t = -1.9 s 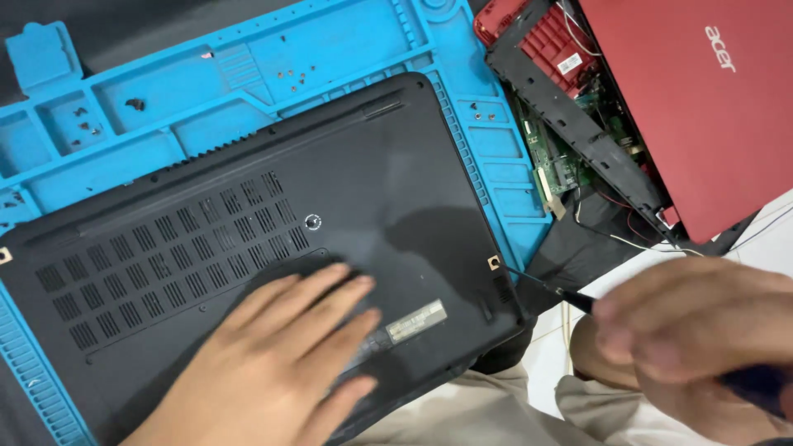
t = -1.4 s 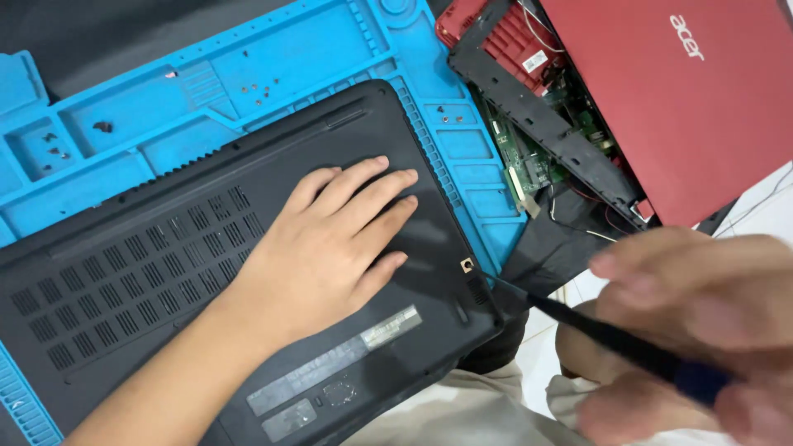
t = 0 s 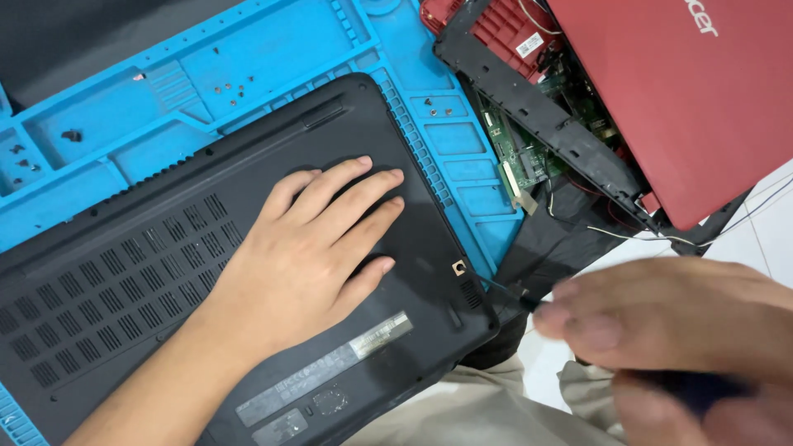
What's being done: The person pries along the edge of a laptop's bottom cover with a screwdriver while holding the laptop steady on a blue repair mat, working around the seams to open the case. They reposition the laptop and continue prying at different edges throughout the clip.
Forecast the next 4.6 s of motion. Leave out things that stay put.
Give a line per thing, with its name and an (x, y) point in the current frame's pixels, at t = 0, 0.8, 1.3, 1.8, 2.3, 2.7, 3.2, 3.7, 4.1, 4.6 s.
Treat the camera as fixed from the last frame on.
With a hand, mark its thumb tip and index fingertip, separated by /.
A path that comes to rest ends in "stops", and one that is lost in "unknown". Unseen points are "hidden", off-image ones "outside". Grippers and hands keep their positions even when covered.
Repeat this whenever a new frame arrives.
black precision screwdriver with blue cap: (632, 362) (596, 356) (606, 323) (603, 319) (628, 308) (652, 281) (624, 242) (608, 305) (599, 339) (612, 277)
tiny black screw: hidden hidden hidden hidden hidden (464, 273) (409, 272) hidden hidden hidden
left hand: (385, 267)/(391, 208) (388, 268)/(394, 208) (389, 267)/(393, 206) (390, 264)/(393, 205) (391, 262)/(394, 203) (392, 272)/(399, 210) (408, 282)/(405, 269) (431, 217)/(429, 199) (434, 159)/(441, 137) (318, 315)/(312, 272)
right hand: (600, 394)/(607, 333) (594, 382)/(604, 335) (575, 361)/(656, 332) (671, 332)/(627, 278) (655, 323)/(634, 271) outside/(767, 284) (762, 443)/(730, 397) unknown

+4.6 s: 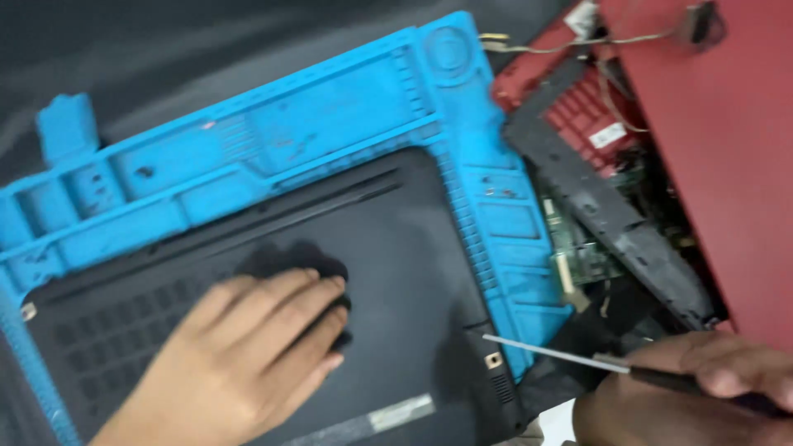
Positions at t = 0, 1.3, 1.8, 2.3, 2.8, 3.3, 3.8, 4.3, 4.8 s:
black precision screwdriver with blue cap: (657, 378) hidden (421, 212) (329, 304) (358, 319) (362, 290) (336, 298) (383, 280) (312, 295)
left hand: (332, 354)/(334, 312) (323, 422)/(332, 366) (327, 436)/(332, 376) (317, 438)/(318, 395) (319, 433)/(316, 395) (316, 432)/(316, 390) stops

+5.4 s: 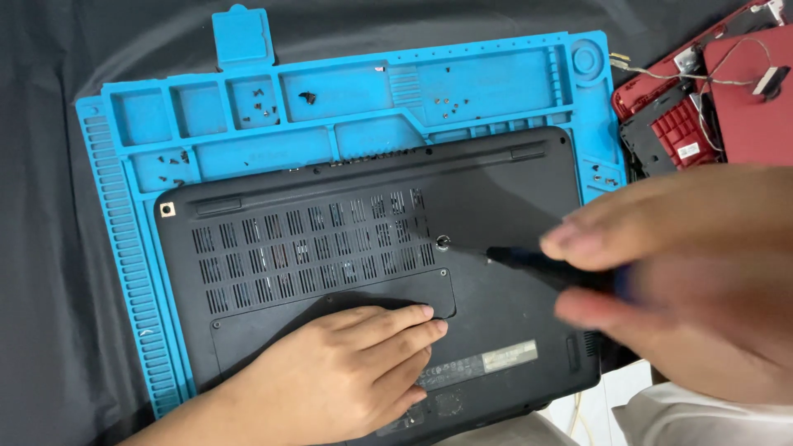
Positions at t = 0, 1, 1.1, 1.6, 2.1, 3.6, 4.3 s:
black precision screwdriver with blue cap: (539, 264) (542, 257) (549, 247) (555, 252) (532, 268) (531, 277) (584, 280)
left hand: (413, 397)/(412, 355) (411, 398)/(410, 356) (411, 396)/(410, 356) (409, 398)/(413, 354) (410, 397)/(417, 352) (410, 399)/(412, 355) (409, 382)/(402, 341)
right hand: (608, 261)/(594, 221) (597, 243)/(605, 192) (588, 258)/(606, 203) (597, 275)/(563, 215) (588, 273)/(537, 222) (576, 304)/(612, 251) (615, 284)/(624, 236)

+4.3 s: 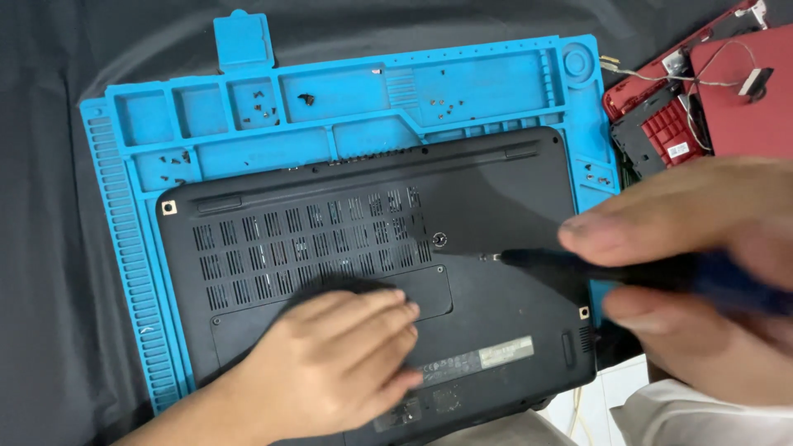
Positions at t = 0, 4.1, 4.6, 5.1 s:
black precision screwdriver with blue cap: (582, 268) hidden (747, 10) (734, 27)
left hand: (410, 374)/(403, 332) (427, 307)/(454, 230) (421, 308)/(448, 229) (413, 309)/(444, 233)

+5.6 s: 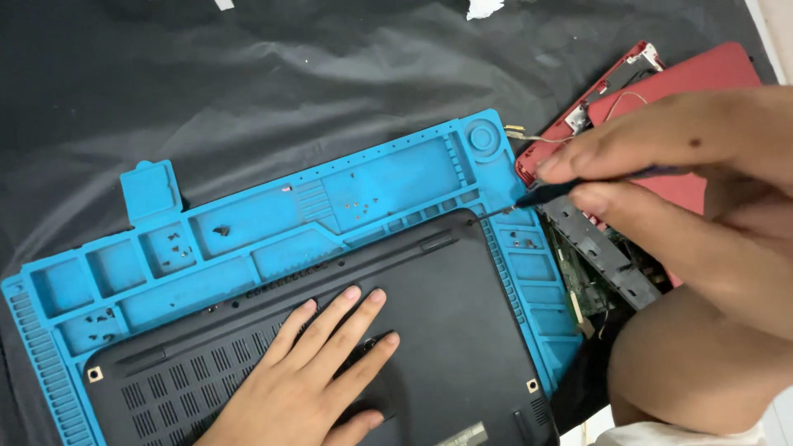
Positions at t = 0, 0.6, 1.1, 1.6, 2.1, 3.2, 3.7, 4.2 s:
black precision screwdriver with blue cap: (558, 188) (581, 172) (588, 206) (578, 183) (575, 142) (575, 220) (568, 212) (566, 192)
left hand: (379, 423)/(391, 339) (379, 420)/(392, 338) (380, 417)/(392, 336) (379, 415)/(391, 335) (379, 418)/(388, 336) (371, 389)/(381, 321) stops
right hand: (589, 195)/(583, 166) (629, 160)/(610, 85) (619, 192)/(588, 122) (607, 173)/(585, 103) (528, 157)/(548, 81) (566, 240)/(551, 176) (573, 212)/(566, 160) (553, 212)/(556, 122)

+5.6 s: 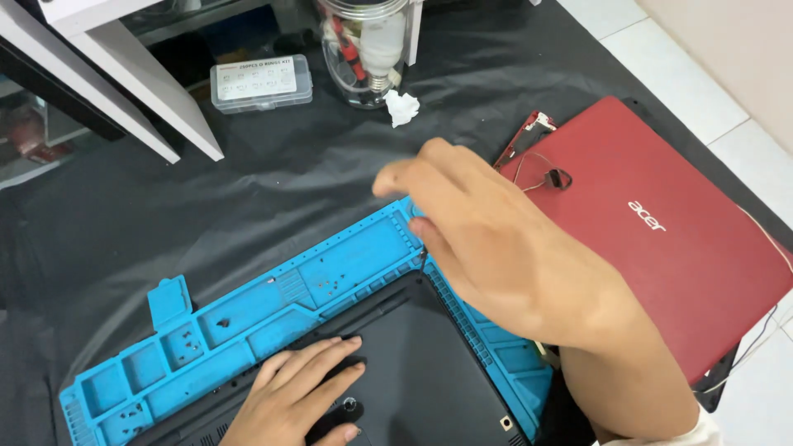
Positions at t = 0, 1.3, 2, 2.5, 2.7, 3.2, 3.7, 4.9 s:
black precision screwdriver with blue cap: hidden (429, 236) (411, 243) (419, 232) (428, 234) (416, 234) (422, 233) (409, 254)
right hand: (425, 232)/(387, 184) (421, 242)/(392, 175) (404, 256)/(367, 193) (401, 248)/(377, 189) (422, 244)/(389, 189) (424, 239)/(388, 177) (425, 230)/(394, 174) (404, 241)/(374, 197)

